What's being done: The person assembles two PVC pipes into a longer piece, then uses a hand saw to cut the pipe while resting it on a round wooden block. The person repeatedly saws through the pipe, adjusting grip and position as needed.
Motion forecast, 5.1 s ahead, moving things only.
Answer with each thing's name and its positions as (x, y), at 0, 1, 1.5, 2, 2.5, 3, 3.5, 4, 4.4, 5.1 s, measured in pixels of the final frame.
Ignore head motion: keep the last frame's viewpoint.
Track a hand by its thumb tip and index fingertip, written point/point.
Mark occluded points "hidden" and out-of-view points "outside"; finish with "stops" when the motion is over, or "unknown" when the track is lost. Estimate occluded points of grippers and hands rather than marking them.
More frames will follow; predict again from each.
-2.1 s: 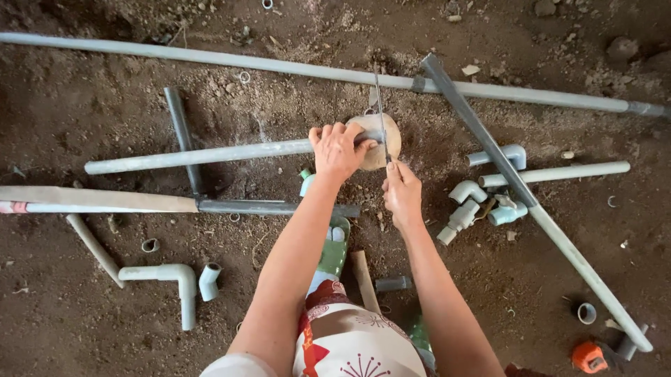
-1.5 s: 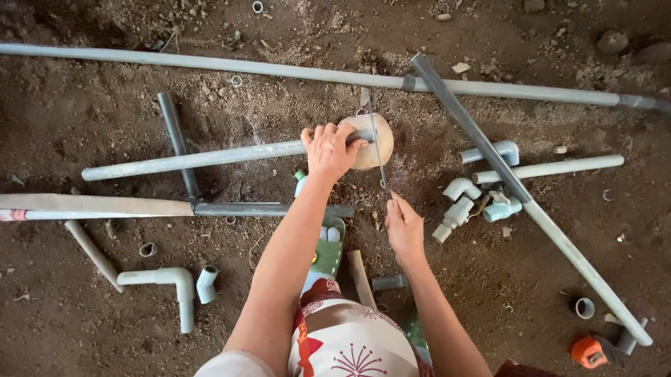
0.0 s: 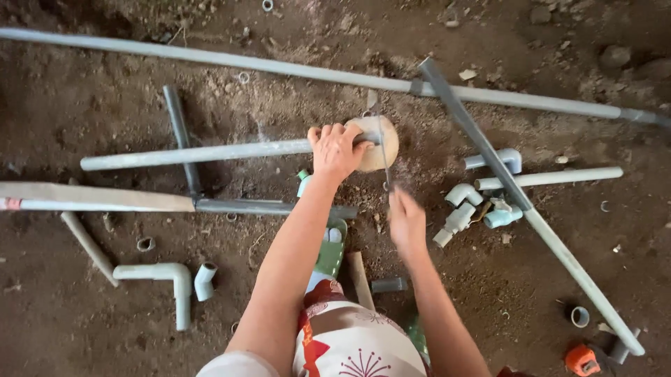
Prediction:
thin-bladed hand saw: (386, 162) (381, 129) (388, 169) (384, 144) (381, 130) (386, 174) (381, 132) (383, 148) (382, 143) (382, 133)
right hand: (394, 194)/(390, 189) (385, 156)/(383, 151) (399, 212)/(398, 204) (388, 183)/(389, 176) (385, 162)/(387, 155) (395, 216)/(395, 206) (383, 163)/(385, 158) (385, 184)/(387, 177) (384, 183)/(387, 174) (384, 166)/(387, 159)

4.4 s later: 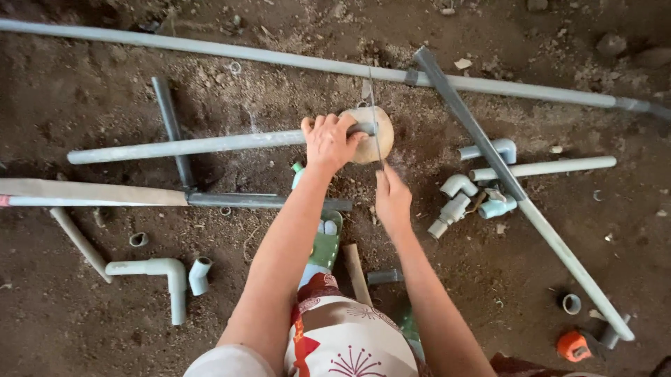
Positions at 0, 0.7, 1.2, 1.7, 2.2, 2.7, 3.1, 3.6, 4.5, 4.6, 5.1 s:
thin-bladed hand saw: (377, 134) (377, 124) (377, 136) (380, 154) (376, 120) (380, 153) (375, 121) (379, 158) (380, 162) (381, 165) (378, 138)
left hand: (361, 136)/(349, 128) (364, 136)/(351, 128) (363, 135)/(349, 127) (363, 135)/(349, 127) (362, 136)/(348, 128) (361, 134)/(350, 126) (361, 136)/(349, 128) (336, 142)/(333, 132) (340, 124)/(336, 138) (339, 125)/(335, 137) (335, 132)/(335, 133)
right hand: (380, 174)/(382, 166) (379, 156)/(382, 150) (381, 172)/(384, 167) (385, 195)/(389, 187) (378, 155)/(380, 149) (394, 186)/(390, 182) (382, 156)/(377, 154) (390, 192)/(387, 185) (390, 196)/(388, 190) (391, 197)/(389, 190) (387, 168)/(384, 165)

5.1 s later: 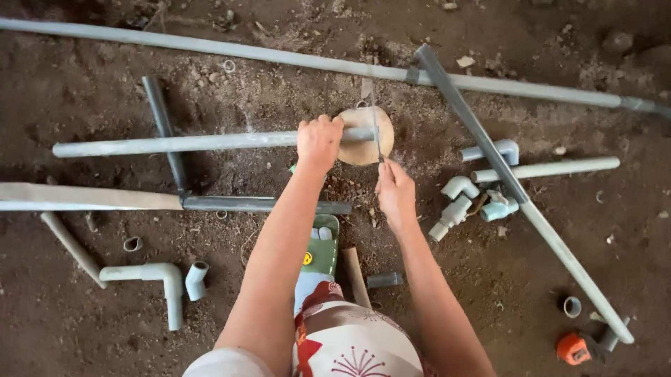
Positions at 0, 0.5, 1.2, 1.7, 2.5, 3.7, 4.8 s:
thin-bladed hand saw: (376, 133) (378, 164) (377, 162) (371, 122) (372, 122) (376, 150) (371, 124)
right hand: (386, 164)/(383, 161) (391, 204)/(388, 199) (392, 205)/(388, 196) (375, 158)/(376, 152) (378, 160)/(376, 154) (383, 186)/(382, 179) (373, 157)/(375, 151)

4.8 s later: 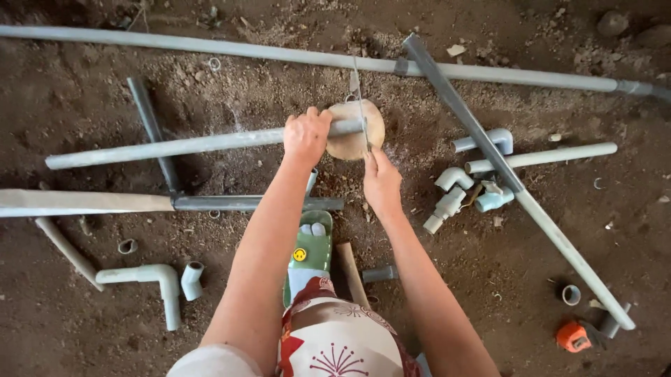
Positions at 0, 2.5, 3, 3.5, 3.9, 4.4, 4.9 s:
light grey straight PVC pipe: (206, 143) (219, 161) stops
thin-bladed hand saw: (364, 121) (382, 148) stops
left hand: (320, 122)/(322, 122) (291, 210)/(296, 194) unknown

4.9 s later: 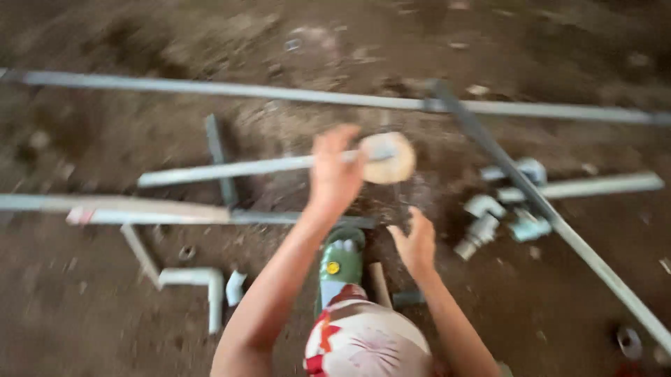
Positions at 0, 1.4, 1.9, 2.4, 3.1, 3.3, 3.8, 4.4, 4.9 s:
thin-bladed hand saw: (395, 178) (408, 171) (408, 148) (413, 182) (401, 186) (423, 171) (418, 180) (412, 179) (412, 144)
left hand: (359, 151)/(347, 128) (391, 162)/(379, 152) (395, 162)/(380, 152) (396, 162)/(381, 152) (385, 166)/(371, 157) (389, 170)/(375, 158) (396, 165)/(381, 155) stops
right hand: (391, 228)/(413, 210) (421, 222)/(420, 213) (416, 193)/(415, 186) (424, 227)/(422, 219) (410, 231)/(410, 222) (410, 198)/(413, 190) (419, 225)/(421, 216) (417, 226)/(418, 217) (410, 186)/(412, 180)

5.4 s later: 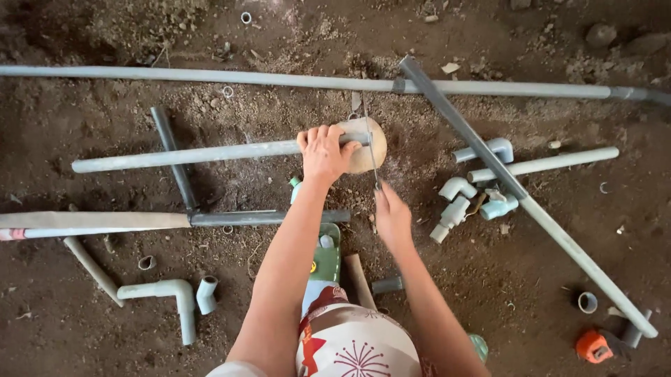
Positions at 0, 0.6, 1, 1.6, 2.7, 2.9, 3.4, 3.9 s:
thin-bladed hand saw: (372, 155) (368, 130) (368, 131) (373, 171) (370, 161) (371, 165) (368, 154) (366, 130)
right hand: (377, 192)/(380, 183) (376, 168)/(377, 165) (376, 166)/(375, 161) (386, 209)/(385, 200) (379, 199)/(380, 188) (381, 203)/(382, 193) (375, 191)/(377, 181) (368, 163)/(370, 157)

